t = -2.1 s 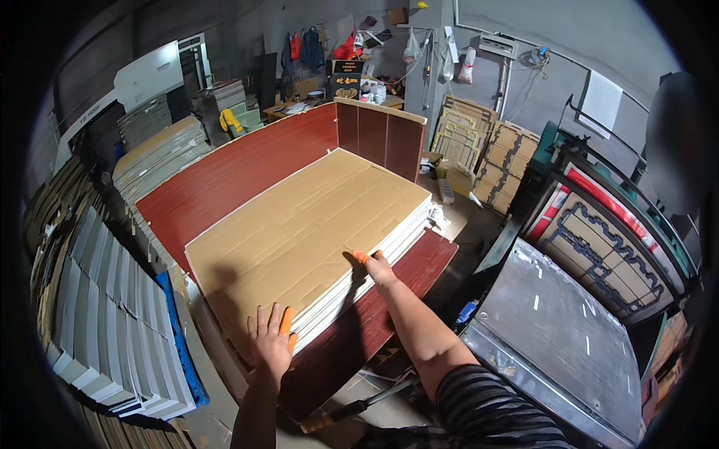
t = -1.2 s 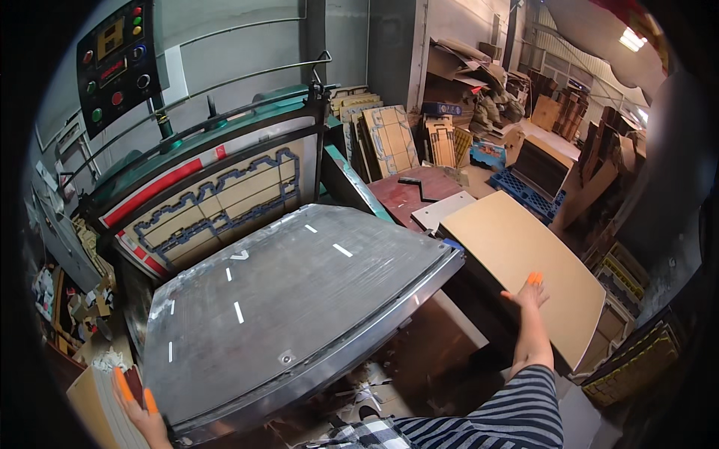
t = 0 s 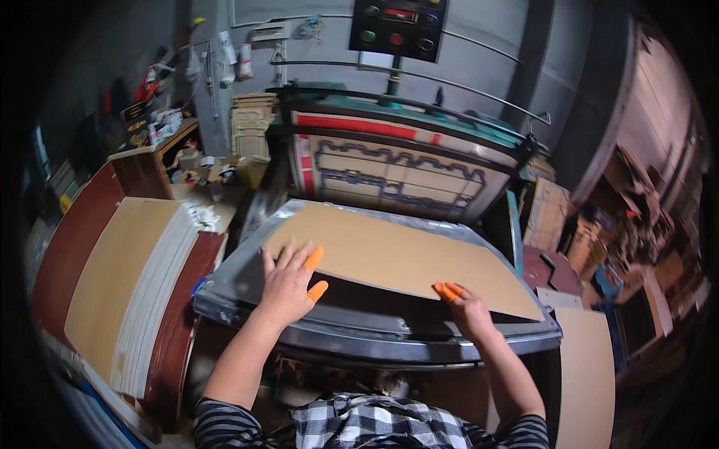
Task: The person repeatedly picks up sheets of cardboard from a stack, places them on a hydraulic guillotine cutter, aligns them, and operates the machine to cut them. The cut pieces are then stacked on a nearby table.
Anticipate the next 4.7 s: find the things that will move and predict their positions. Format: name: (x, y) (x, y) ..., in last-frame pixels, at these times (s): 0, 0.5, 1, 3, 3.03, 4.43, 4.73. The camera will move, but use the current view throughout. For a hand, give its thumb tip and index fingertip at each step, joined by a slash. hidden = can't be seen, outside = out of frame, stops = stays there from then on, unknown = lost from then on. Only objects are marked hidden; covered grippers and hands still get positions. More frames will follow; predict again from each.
brown cardboard sheet: (402, 258) (375, 252) (393, 247) hidden hidden (396, 256) (355, 296)
left hand: (321, 285)/(315, 253) (311, 294)/(299, 273) (319, 292)/(309, 267) (431, 252)/(435, 240) (430, 256)/(435, 244) (353, 290)/(341, 266) (340, 355)/(331, 319)
right hand: (453, 306)/(446, 298) (416, 285)/(410, 276) (418, 289)/(426, 275) (510, 342)/(522, 331) (503, 343)/(514, 332) (526, 345)/(513, 341) (446, 348)/(466, 313)

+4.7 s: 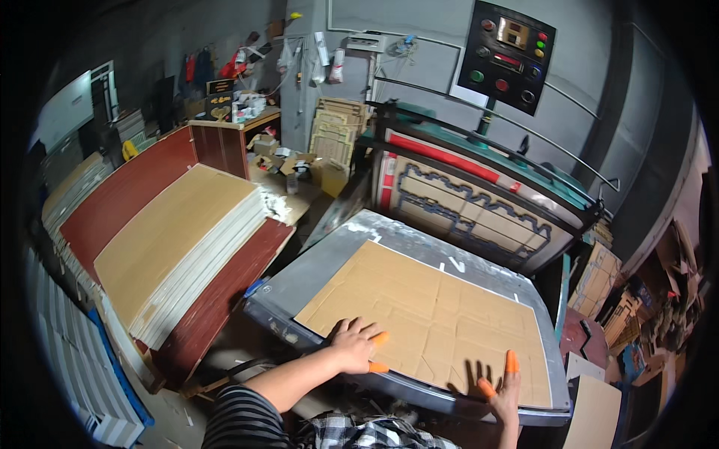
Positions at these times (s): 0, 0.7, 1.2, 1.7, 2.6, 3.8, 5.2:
brown cardboard sheet: (425, 320) (292, 216) (145, 216) (169, 234) (181, 230) stops
brown cardboard sheet: (593, 413) (593, 413) (593, 413) (593, 413) (593, 413) (544, 296) (459, 287)
left hand: (382, 370)/(384, 334) (246, 213)/(254, 214) (118, 284)/(116, 270) (164, 293)/(159, 278) (488, 417)/(512, 390) (418, 303)/(419, 276) (408, 318)/(406, 295)
right hand: (481, 388)/(509, 360) (419, 327)/(404, 293) (201, 235)/(192, 217) (247, 351)/(238, 333) (483, 422)/(512, 372) (579, 406)/(587, 384) (450, 341)/(468, 328)

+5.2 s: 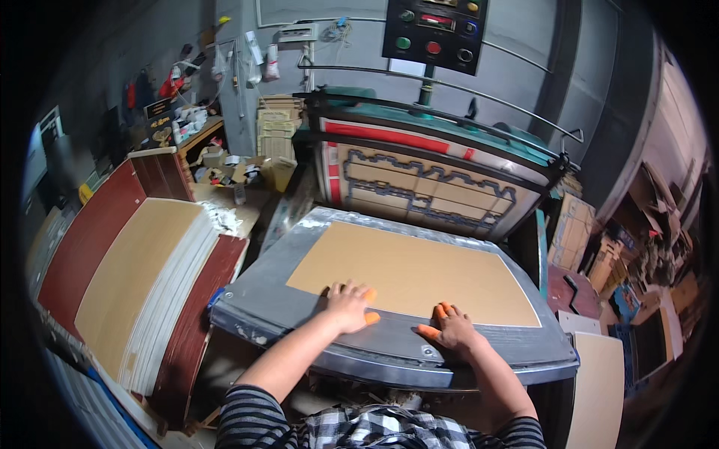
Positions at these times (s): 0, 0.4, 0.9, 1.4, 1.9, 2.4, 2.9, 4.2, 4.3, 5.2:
brown cardboard sheet: (416, 273) (423, 274) (423, 275) (407, 268) (401, 270) (418, 246) hidden (425, 265) (418, 277) (290, 277)
left hand: (371, 314)/(365, 290) (391, 333)/(387, 307) (392, 334)/(386, 307) (390, 332)/(383, 305) (396, 334)/(388, 308) (401, 265)/(393, 251) (493, 307)/(496, 268) (383, 267)/(371, 235) (370, 294)/(355, 260) (186, 287)/(196, 281)
right hand: (421, 328)/(437, 311) (411, 334)/(433, 310) (415, 331)/(432, 312) (454, 159)/(464, 120) (465, 84)/(457, 51) (537, 174)/(545, 131) (515, 345)/(527, 290) (533, 363)/(519, 348) (512, 351)/(505, 331) (415, 353)/(400, 327)

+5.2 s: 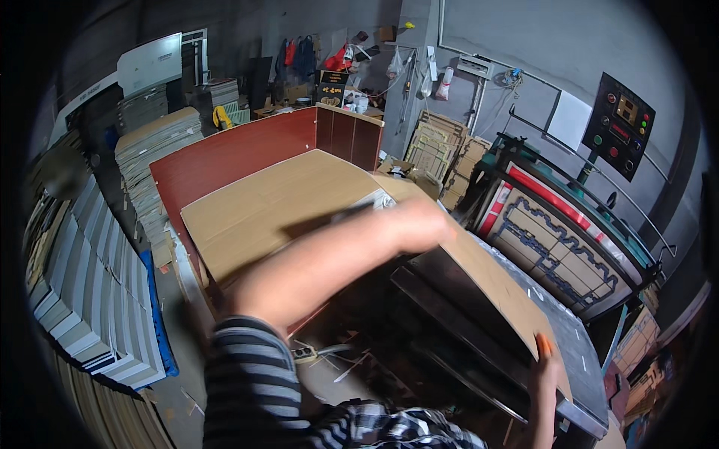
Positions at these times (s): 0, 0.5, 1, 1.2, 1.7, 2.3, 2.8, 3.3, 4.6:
brown cardboard sheet: (485, 273) (282, 199) stops
brown cardboard sheet: hidden hidden hidden hidden hidden (657, 380) (562, 323) (552, 321) (551, 307)
left hand: (435, 240)/(438, 240) (233, 244)/(231, 232) (260, 263)/(262, 245) (266, 240)/(268, 217) (517, 307)/(529, 296) (568, 318)/(586, 299) (504, 335)/(511, 309) (492, 326)/(492, 308) (508, 343)/(508, 322)
right hand: (538, 363)/(540, 338) (346, 240)/(339, 222) (430, 402)/(429, 395) (514, 428)/(519, 421) unknown

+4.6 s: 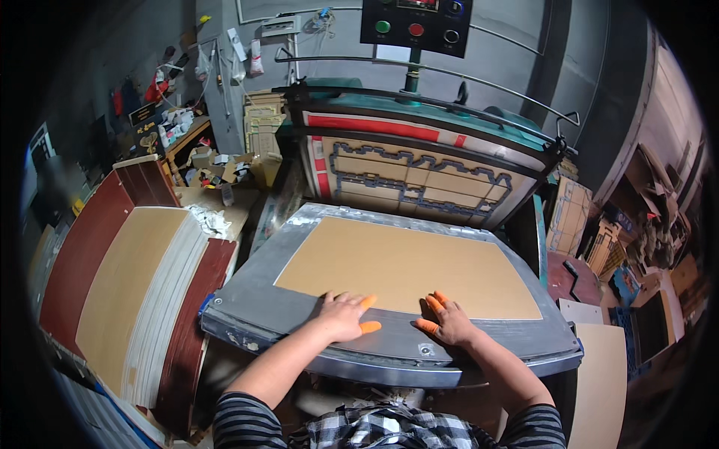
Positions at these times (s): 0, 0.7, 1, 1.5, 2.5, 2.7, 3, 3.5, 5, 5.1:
brown cardboard sheet: (407, 267) (425, 265) (419, 262) (400, 260) hidden hidden hidden hidden (397, 294) (394, 318)
left hand: (377, 326)/(369, 298) (369, 329)/(361, 297) (377, 331)/(370, 304) (386, 334)/(378, 304) (458, 235)/(458, 192) (474, 281)/(477, 252) (447, 309)/(448, 277) (416, 397)/(442, 278) (348, 358)/(335, 313) (316, 372)/(324, 334)
right hand: (417, 322)/(429, 297) (429, 314)/(439, 296) (427, 289)/(439, 268) (464, 70)/(459, 40) (472, 265)/(492, 212) (451, 277)/(449, 239) (418, 295)/(411, 262) (414, 287)/(410, 259) (468, 347)/(479, 318) (477, 387)/(485, 341)

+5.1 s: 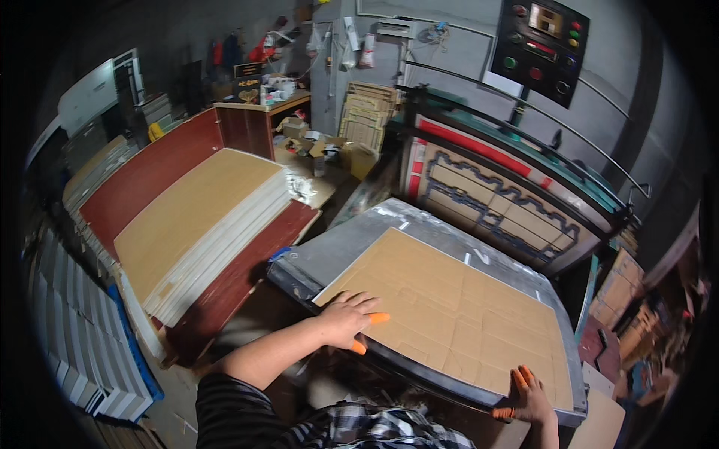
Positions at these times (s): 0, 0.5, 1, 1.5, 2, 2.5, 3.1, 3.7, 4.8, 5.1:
brown cardboard sheet: (455, 320) (467, 314) (188, 195) (193, 213) (183, 219) (212, 195) stops
brown cardboard sheet: (600, 421) hidden hidden hidden hidden hidden outside (544, 281) (457, 294) (452, 298)
left hand: (365, 346)/(387, 313) (358, 243)/(377, 247) (96, 260)/(99, 242) (171, 269)/(171, 264) (215, 253)/(203, 236) (390, 258)/(390, 236) (250, 221)/(251, 210) (159, 262)/(134, 247) (135, 279)/(132, 281) (146, 262)/(135, 252)
right hand: (495, 411)/(517, 372) (514, 394)/(519, 374) (253, 208)/(238, 190) (245, 322)/(240, 303) (528, 383)/(538, 362) unknown

